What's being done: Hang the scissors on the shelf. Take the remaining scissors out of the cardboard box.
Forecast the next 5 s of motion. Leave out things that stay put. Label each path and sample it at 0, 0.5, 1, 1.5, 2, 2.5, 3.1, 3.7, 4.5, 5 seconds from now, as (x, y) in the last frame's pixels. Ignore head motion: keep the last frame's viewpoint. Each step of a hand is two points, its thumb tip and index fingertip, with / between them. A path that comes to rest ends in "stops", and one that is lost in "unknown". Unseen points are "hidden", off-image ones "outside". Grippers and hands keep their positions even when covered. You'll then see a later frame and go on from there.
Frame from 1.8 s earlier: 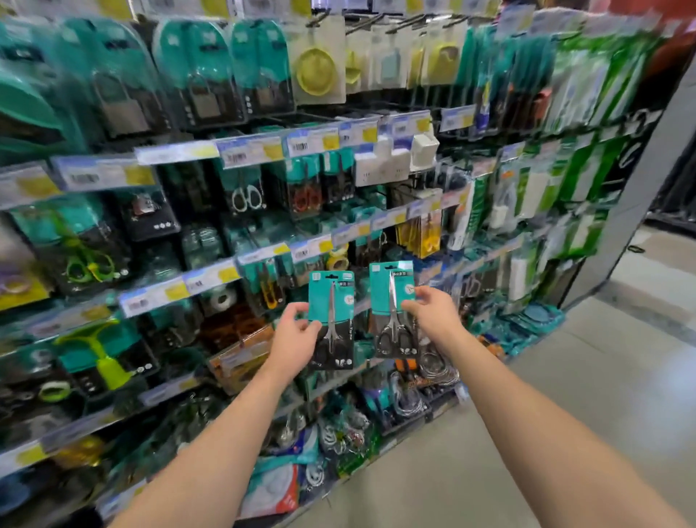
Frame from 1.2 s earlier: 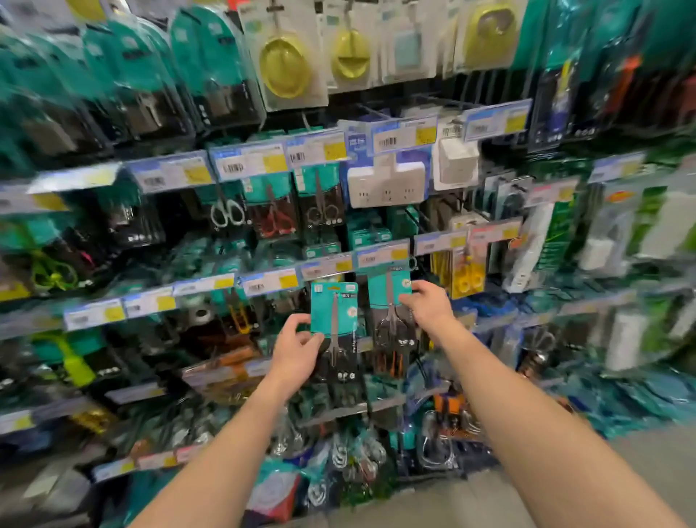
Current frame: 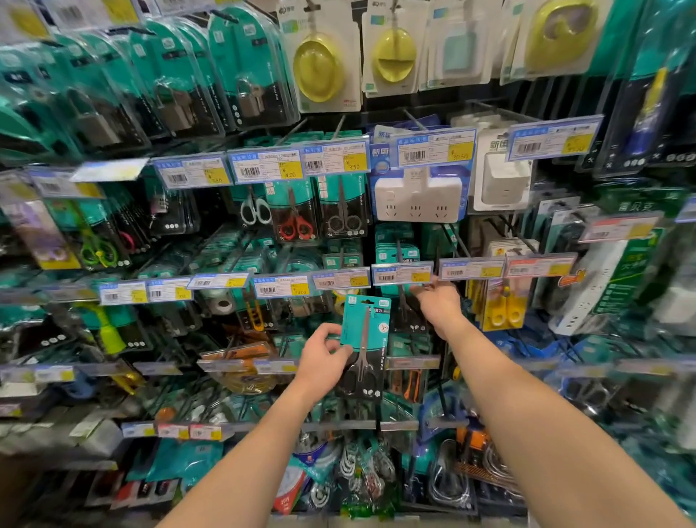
scissors in teal and black pack: (363, 346) (387, 332) (397, 317) (401, 311) (397, 292) stops
left hand: (349, 345)/(347, 334) (373, 327)/(370, 315) (383, 319)/(382, 307) (383, 310)/(375, 293) (364, 342)/(366, 327) (266, 423)/(261, 403) outside outside outside outside
right hand: (411, 286)/(421, 280) (400, 324)/(399, 318) (408, 321)/(400, 308) (409, 304)/(410, 300) (414, 325)/(427, 308) (307, 417)/(307, 388) outside outside outside outside

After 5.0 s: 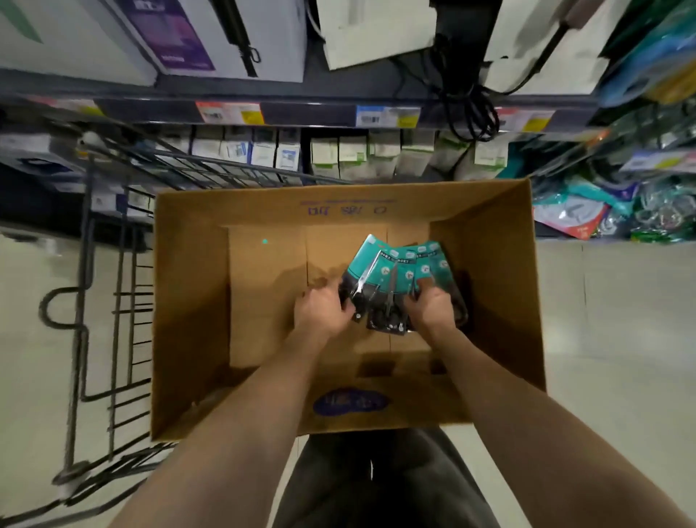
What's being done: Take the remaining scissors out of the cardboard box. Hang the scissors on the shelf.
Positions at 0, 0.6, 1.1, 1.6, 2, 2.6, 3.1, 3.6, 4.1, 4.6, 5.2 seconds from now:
scissors in teal and black pack: (391, 290) (391, 290) (417, 276) (464, 309) outside outside outside outside outside outside outside
scissors in teal and black pack: (365, 274) (365, 273) (368, 271) (386, 295) (652, 432) outside outside outside outside outside outside
left hand: (350, 297)/(340, 281) (367, 294)/(345, 271) (362, 278)/(357, 269) (375, 315)/(373, 284) (633, 438)/(636, 397) outside outside outside outside outside outside
right hand: (402, 296)/(411, 291) (404, 294)/(416, 284) (425, 277)/(425, 266) (476, 326)/(475, 316) outside outside outside outside outside outside outside

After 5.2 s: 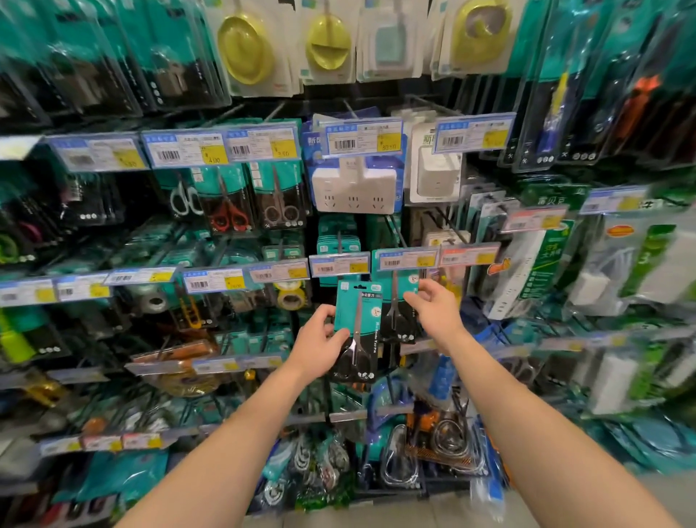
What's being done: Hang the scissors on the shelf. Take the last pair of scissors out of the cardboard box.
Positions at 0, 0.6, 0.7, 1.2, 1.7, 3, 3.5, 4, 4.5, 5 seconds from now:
scissors in teal and black pack: (356, 331) (367, 330) (369, 329) (379, 326) (401, 300) (398, 274) (389, 274) hidden hidden hidden
left hand: (347, 328)/(346, 317) (356, 327)/(357, 315) (358, 326)/(358, 314) (367, 322)/(366, 311) (386, 301)/(379, 289) (380, 303)/(370, 284) (328, 357)/(324, 340) outside outside outside
right hand: (408, 295)/(407, 288) (413, 291)/(414, 283) (412, 285)/(411, 278) (408, 305)/(405, 295) (412, 301)/(407, 292) (407, 282)/(407, 278) (375, 337)/(375, 322) outside outside outside

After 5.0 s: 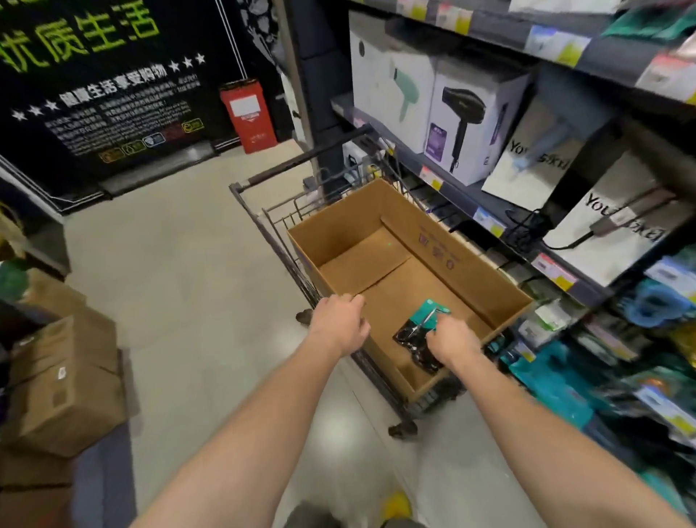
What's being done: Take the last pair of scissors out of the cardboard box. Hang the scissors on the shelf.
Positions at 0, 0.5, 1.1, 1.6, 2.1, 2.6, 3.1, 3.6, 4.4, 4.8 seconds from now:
scissors in teal and black pack: hidden (437, 340) (437, 340) (437, 339) (427, 332) (445, 315) outside hidden hidden hidden
scissors in teal and black pack: (421, 323) (421, 323) (421, 323) (416, 321) (411, 298) (430, 277) (544, 446) outside hidden hidden
left hand: (368, 318)/(363, 305) (381, 287)/(380, 284) (404, 314)/(408, 305) (411, 320)/(407, 312) (404, 292)/(407, 289) (420, 264)/(428, 261) (528, 416)/(556, 412) outside unknown
right hand: (431, 331)/(437, 328) (421, 318)/(433, 314) (431, 339)/(442, 340) (429, 336)/(455, 344) (430, 324)/(433, 325) (454, 313)/(458, 311) outside unknown

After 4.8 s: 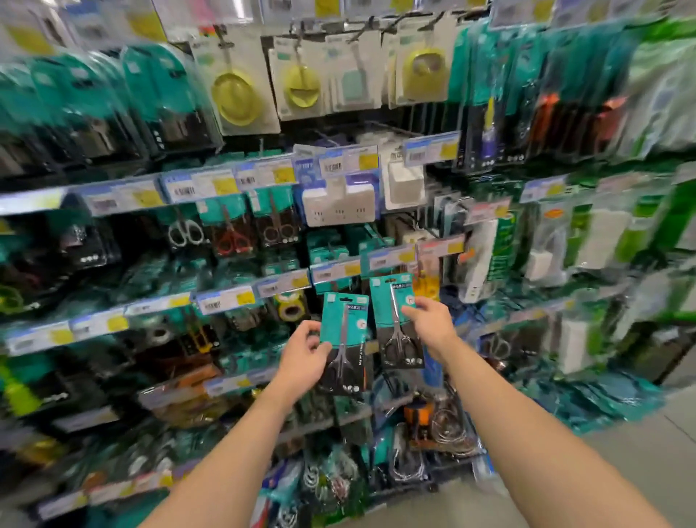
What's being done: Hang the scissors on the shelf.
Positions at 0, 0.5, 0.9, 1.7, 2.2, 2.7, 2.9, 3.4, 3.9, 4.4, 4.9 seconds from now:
scissors in teal and black pack: (397, 321) (393, 293) (391, 292) (389, 288) hidden hidden hidden hidden hidden hidden hidden
scissors in teal and black pack: (343, 343) (356, 330) (357, 325) (358, 325) (369, 316) (386, 303) (387, 299) (390, 299) (379, 281) (376, 275) (376, 275)
left hand: (328, 342)/(328, 334) (345, 331)/(345, 324) (346, 325)/(346, 317) (347, 323)/(346, 316) (359, 313)/(357, 303) (376, 304)/(374, 294) (376, 298)/(373, 288) (379, 296)/(376, 284) (373, 293)/(361, 281) (353, 355)/(343, 346) outside
right hand: (402, 309)/(408, 304) (397, 286)/(396, 284) (397, 283)/(394, 283) (393, 273)/(391, 268) (398, 290)/(398, 286) (397, 306)/(392, 295) (398, 300)/(393, 290) (401, 297)/(396, 285) (391, 287)/(391, 285) (386, 349)/(379, 334) outside/(198, 525)

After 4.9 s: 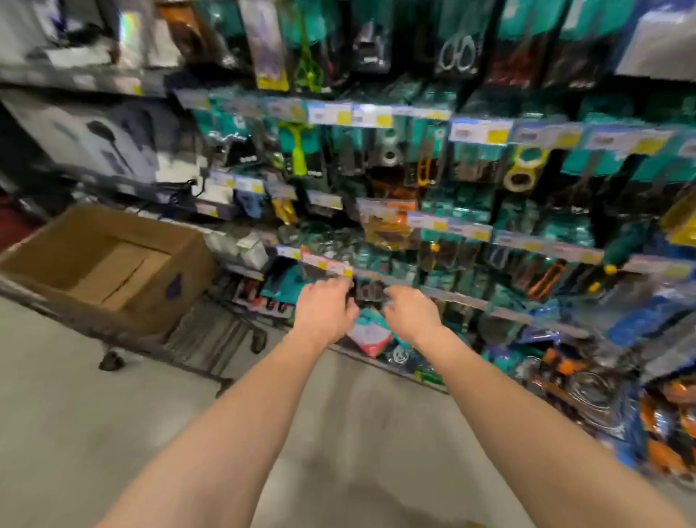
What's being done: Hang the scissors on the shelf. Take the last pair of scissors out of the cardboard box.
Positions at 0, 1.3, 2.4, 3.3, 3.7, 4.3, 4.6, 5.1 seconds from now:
scissors in teal and black pack: hidden (179, 292) (179, 292) (169, 293) (151, 269) (103, 256) (86, 298) (148, 408)
scissors in teal and black pack: hidden hidden hidden (158, 289) (136, 269) (105, 233) (98, 251) (176, 321)
left hand: (352, 303)/(346, 292) (23, 281)/(27, 280) (125, 278)/(135, 276) (157, 288)/(161, 282) (132, 265)/(143, 260) (104, 224)/(117, 220) (100, 240)/(112, 232) (177, 303)/(191, 294)
right hand: (390, 305)/(387, 298) (105, 281)/(122, 281) (171, 292)/(189, 292) (168, 290)/(175, 289) (149, 267)/(154, 264) (90, 256)/(103, 257) (69, 301)/(81, 303) (130, 416)/(144, 420)

